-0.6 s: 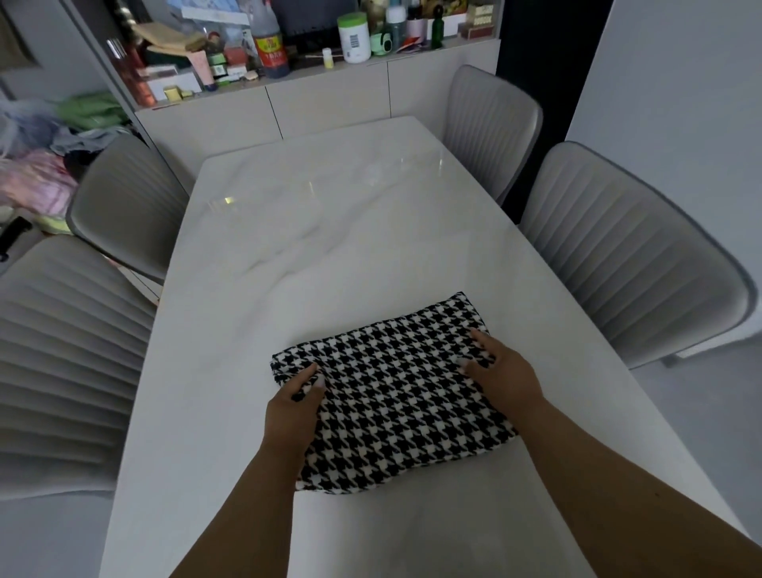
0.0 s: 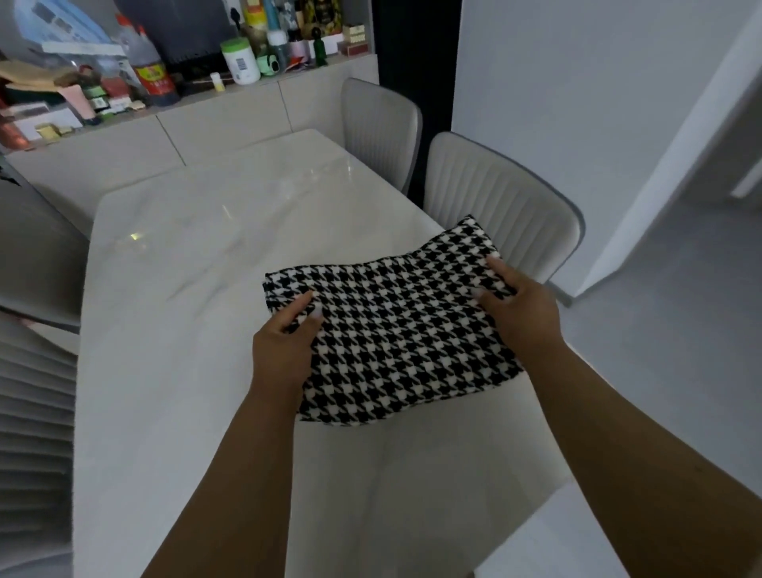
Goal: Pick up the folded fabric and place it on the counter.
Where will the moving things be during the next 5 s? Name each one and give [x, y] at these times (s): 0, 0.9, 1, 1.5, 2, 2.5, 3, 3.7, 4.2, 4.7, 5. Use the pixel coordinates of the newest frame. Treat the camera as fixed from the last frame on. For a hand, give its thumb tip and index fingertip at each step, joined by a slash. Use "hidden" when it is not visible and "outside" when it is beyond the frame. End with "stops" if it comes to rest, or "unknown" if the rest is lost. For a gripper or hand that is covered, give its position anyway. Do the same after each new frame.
folded black-and-white houndstooth fabric: [398, 334] [656, 299] [694, 288] [754, 224] [668, 138] [577, 100] [528, 74] [434, 54] [371, 52] [331, 70] [310, 99]
left hand: [323, 308]/[314, 290] [585, 243]/[577, 224] [621, 235]/[614, 217] [695, 178]/[686, 163] [616, 107]/[608, 95] [535, 74]/[528, 66] [491, 56]/[483, 50] [401, 38]/[394, 34] [339, 39]/[330, 37] [293, 56]/[289, 56] [268, 88]/[267, 90]
right hand: [472, 285]/[488, 254] outside outside outside [740, 99]/[748, 81] [618, 67]/[619, 53] [551, 44]/[547, 34] [453, 29]/[450, 20] [381, 30]/[376, 28] [336, 51]/[330, 52] [320, 78]/[314, 84]

